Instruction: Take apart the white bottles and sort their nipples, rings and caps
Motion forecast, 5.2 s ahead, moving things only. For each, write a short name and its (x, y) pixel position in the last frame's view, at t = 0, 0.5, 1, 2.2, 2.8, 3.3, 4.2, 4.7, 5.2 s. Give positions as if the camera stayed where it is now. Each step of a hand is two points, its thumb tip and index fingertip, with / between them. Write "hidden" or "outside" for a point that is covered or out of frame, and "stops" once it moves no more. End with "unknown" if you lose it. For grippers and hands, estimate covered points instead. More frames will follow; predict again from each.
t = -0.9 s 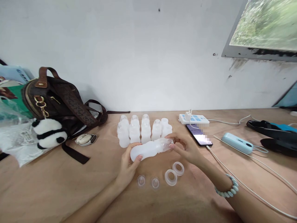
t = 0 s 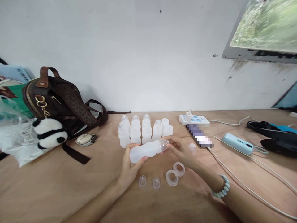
white baby bottle: (146, 150) (156, 149) (164, 149) (157, 132) stops
translucent screw ring: (172, 178) (172, 178) (172, 178) (172, 178) (172, 177) (161, 153) (154, 166) stops
clear silicone nipple: (142, 181) (142, 181) (142, 181) (142, 181) (142, 181) (149, 165) (154, 165) stops
clear dome cap: (165, 145) (170, 139) (165, 141) (158, 124) stops
left hand: (145, 155)/(138, 148) (151, 161)/(150, 151) (154, 163)/(154, 150) (151, 157)/(154, 150) (151, 165)/(151, 164) (153, 172)/(151, 165) (159, 173)/(156, 164) (159, 174)/(157, 165) (159, 179)/(159, 156)
right hand: (166, 145)/(160, 142) (173, 138)/(166, 135) (160, 153)/(167, 150) (159, 153)/(155, 149) (164, 169)/(166, 162) (163, 159)/(157, 151) (154, 160)/(154, 164) (154, 158)/(155, 164) (171, 135)/(170, 128)

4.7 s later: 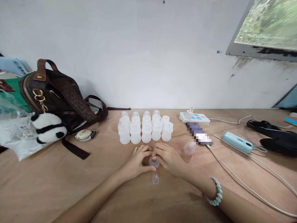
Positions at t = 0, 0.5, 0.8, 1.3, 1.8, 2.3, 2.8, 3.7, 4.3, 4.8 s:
white baby bottle: (167, 132) (167, 132) (172, 129) (143, 142) (144, 144) (146, 151) (146, 146) (154, 156) (145, 143) (145, 144)
translucent screw ring: (154, 162) (154, 164) (154, 164) (154, 164) (165, 137) (159, 148) (159, 142) (167, 152) (156, 137) (157, 137)
clear silicone nipple: (154, 160) (154, 162) (154, 163) (154, 163) (170, 135) (164, 148) (165, 141) (163, 137) (161, 134) (161, 134)
clear dome cap: (192, 145) (192, 145) (192, 145) (192, 145) (192, 145) (192, 145) (192, 145) (192, 145) (191, 143) (196, 135)
left hand: (158, 170)/(157, 161) (158, 175)/(158, 153) (151, 153)/(151, 147) (140, 148)/(139, 139) (140, 146)/(138, 143) (140, 145)/(143, 148) (140, 143)/(142, 143) (145, 161)/(151, 160) (142, 149)/(140, 140) (142, 149)/(140, 141)
right hand: (154, 154)/(154, 160) (171, 132)/(170, 125) (178, 127)/(180, 129) (155, 152)/(158, 141) (164, 141)/(164, 131) (160, 154)/(156, 142) (167, 147)/(165, 125) (161, 142)/(167, 156) (191, 141)/(195, 143) (192, 138)/(197, 139)

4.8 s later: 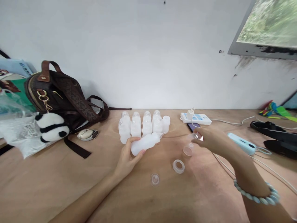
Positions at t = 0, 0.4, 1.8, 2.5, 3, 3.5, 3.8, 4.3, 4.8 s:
white baby bottle: (145, 144) (148, 149) (168, 131) stops
translucent screw ring: (157, 138) (162, 144) (171, 125) hidden hidden hidden hidden hidden hidden
translucent screw ring: (179, 166) (179, 166) (179, 166) (179, 166) (168, 154) (156, 166) (156, 166) (157, 166) (157, 163)
clear silicone nipple: (161, 134) (168, 142) hidden hidden hidden hidden hidden hidden hidden
clear silicone nipple: (155, 179) (155, 179) (155, 179) (155, 179) (156, 168) (156, 166) (156, 165) (157, 165) (158, 162)
clear dome cap: (197, 136) (171, 141) (172, 123) stops
left hand: (142, 149)/(140, 141) (143, 154)/(142, 145) (150, 158)/(152, 149) (148, 160)/(154, 158) (161, 176)/(158, 169) (161, 177)/(159, 154) (160, 175)/(158, 167) (160, 174)/(158, 168) (156, 170)/(160, 152)
right hand: (193, 139)/(198, 140) (171, 144)/(167, 136) (168, 131)/(172, 127) (177, 145)/(178, 145) (176, 159)/(172, 155) (159, 164)/(158, 157) (155, 165)/(156, 166) (155, 160)/(158, 166) (176, 116)/(172, 116)

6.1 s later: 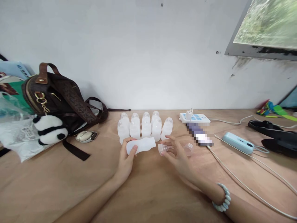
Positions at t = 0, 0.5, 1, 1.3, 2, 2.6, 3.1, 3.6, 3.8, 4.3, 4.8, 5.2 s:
white baby bottle: (141, 146) (148, 155) (148, 154) (147, 154) (151, 154) (150, 153) (150, 154) (151, 159) (150, 159) (148, 156) (148, 154) (146, 152)
translucent screw ring: (161, 149) (161, 154) (161, 153) (162, 151) (165, 152) (163, 148) (164, 153) (167, 157) (166, 157) (163, 152) (161, 150) (159, 147)
clear silicone nipple: (168, 148) hidden hidden hidden (170, 151) (169, 145) (169, 152) (173, 156) (173, 156) (169, 149) (168, 147) (165, 145)
clear dome cap: (188, 149) (188, 149) (188, 149) (188, 149) (188, 149) (188, 149) (188, 149) (188, 149) (188, 149) (183, 145) (180, 142) (177, 140)
left hand: (137, 144)/(136, 143) (144, 145)/(144, 155) (144, 145)/(145, 153) (142, 144)/(145, 153) (150, 158)/(147, 151) (148, 150)/(146, 153) (149, 151)/(146, 152) (150, 155)/(147, 158) (150, 160)/(146, 157) (146, 156)/(142, 152) (144, 153)/(141, 151) (144, 150)/(141, 150)
right hand: (163, 152)/(164, 139) (166, 157)/(158, 153) (164, 157)/(158, 149) (166, 156)/(160, 149) (165, 148)/(165, 147) (164, 162)/(164, 136) (163, 153)/(168, 158) (163, 161)/(171, 158) (162, 160)/(173, 157) (172, 143)/(173, 142) (180, 156)/(177, 154) (174, 143)/(172, 136)

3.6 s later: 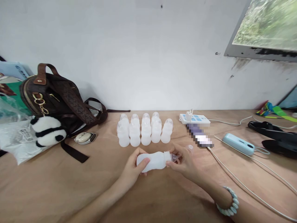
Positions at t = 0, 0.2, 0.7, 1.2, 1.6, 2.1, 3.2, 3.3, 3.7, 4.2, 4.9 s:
white baby bottle: (151, 161) (151, 161) (148, 158) (148, 156) (146, 154) (147, 160) (168, 136) (167, 135) (166, 132) stops
translucent screw ring: (167, 159) (167, 159) (163, 153) (161, 151) (159, 149) (162, 155) (171, 129) hidden hidden hidden hidden
clear silicone nipple: (174, 158) (174, 158) (170, 151) (168, 149) (166, 147) (169, 154) hidden hidden hidden hidden hidden
clear dome cap: (189, 149) (189, 149) (185, 146) (181, 143) (178, 141) (170, 155) (171, 127) (170, 126) (169, 123) stops
left hand: (151, 157)/(147, 160) (150, 162)/(146, 159) (146, 158)/(142, 153) (144, 154)/(141, 152) (144, 151)/(141, 151) (144, 159)/(140, 157) (158, 175)/(161, 165) (157, 175)/(161, 166) (158, 177)/(161, 170) (141, 156)/(140, 159) (149, 163)/(142, 172)
right hand: (163, 163)/(172, 159) (163, 162)/(173, 159) (173, 145)/(173, 144) (181, 158)/(178, 156) (175, 145)/(173, 137) (166, 162)/(164, 151) (168, 146)/(170, 145) (167, 146)/(169, 145) (168, 143)/(170, 144) (169, 148)/(171, 152) (160, 165)/(164, 168)

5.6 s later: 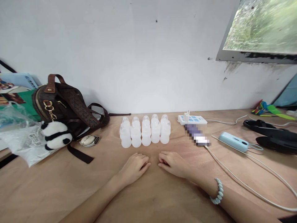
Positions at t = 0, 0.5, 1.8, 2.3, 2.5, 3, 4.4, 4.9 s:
white baby bottle: (125, 136) (125, 136) (154, 160) (150, 165) (148, 168) (157, 162) (151, 161) (149, 160)
clear dome cap: (123, 128) (123, 128) (167, 156) (168, 158) (169, 162) (170, 154) (181, 146) (181, 146)
left hand: (150, 163)/(144, 170) (131, 140)/(120, 135) (151, 165)/(152, 152) (155, 171)/(155, 168) (151, 166)/(154, 175) (160, 168)/(158, 169) (154, 168)/(153, 159) (152, 165)/(152, 159)
right hand: (161, 164)/(164, 166) (161, 165)/(165, 166) (165, 146)/(162, 152) (162, 155)/(165, 161) (162, 163)/(164, 162) (168, 142)/(169, 154) (161, 157)/(158, 149) (162, 160)/(159, 154)

